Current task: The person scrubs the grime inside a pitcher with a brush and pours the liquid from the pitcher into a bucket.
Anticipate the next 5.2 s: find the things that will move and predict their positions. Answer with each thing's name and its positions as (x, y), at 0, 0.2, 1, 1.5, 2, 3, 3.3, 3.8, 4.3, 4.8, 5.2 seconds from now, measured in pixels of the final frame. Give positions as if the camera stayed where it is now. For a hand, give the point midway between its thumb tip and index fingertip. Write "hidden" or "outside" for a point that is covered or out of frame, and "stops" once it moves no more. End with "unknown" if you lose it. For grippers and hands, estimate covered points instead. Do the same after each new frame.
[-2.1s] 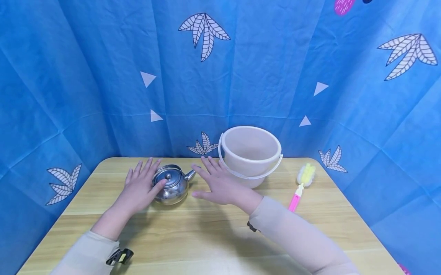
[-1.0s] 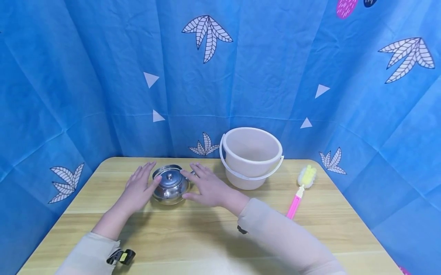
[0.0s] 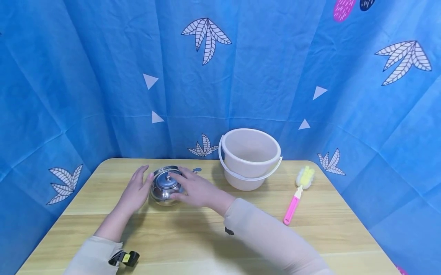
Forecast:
right hand: (166, 185) (165, 185) (164, 183) (163, 182) (161, 180) (160, 178) (160, 179) (161, 178) stops

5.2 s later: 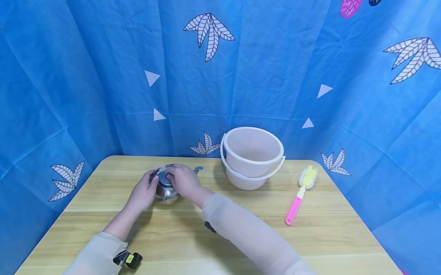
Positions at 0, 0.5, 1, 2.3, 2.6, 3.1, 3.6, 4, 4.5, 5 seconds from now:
round steel teapot lid: (167, 179) (167, 178) (169, 178) (176, 183) (179, 185) (185, 190) (193, 192) (200, 192) (209, 194) (215, 195)
right hand: (163, 174) (162, 173) (165, 174) (171, 179) (175, 181) (181, 187) (189, 189) (196, 188) (204, 191) (210, 193)

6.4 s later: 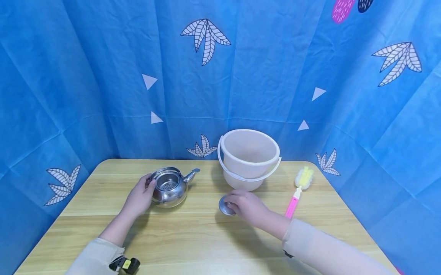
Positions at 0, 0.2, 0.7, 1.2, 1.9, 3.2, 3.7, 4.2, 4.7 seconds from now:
round steel teapot lid: (227, 205) (230, 207) (234, 212) (238, 216) (244, 223) (247, 227) stops
right hand: (223, 205) (225, 207) (230, 211) (233, 216) (240, 223) (243, 228) (242, 229) (241, 226) (241, 224)

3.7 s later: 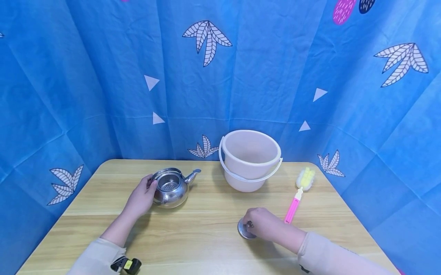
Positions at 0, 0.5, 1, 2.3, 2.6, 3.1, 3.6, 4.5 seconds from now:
right hand: (243, 230) (242, 227) (242, 225) (234, 213) (232, 211) (226, 208) (220, 202) (207, 195)

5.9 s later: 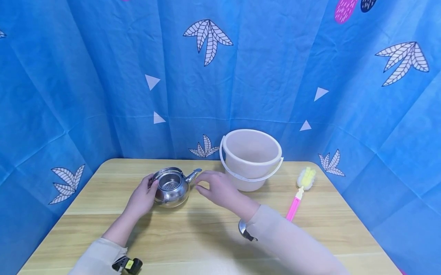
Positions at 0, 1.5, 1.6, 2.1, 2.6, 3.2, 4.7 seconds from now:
right hand: (191, 186) (176, 181) (174, 181) (171, 182) (169, 186) (165, 192) (161, 194)

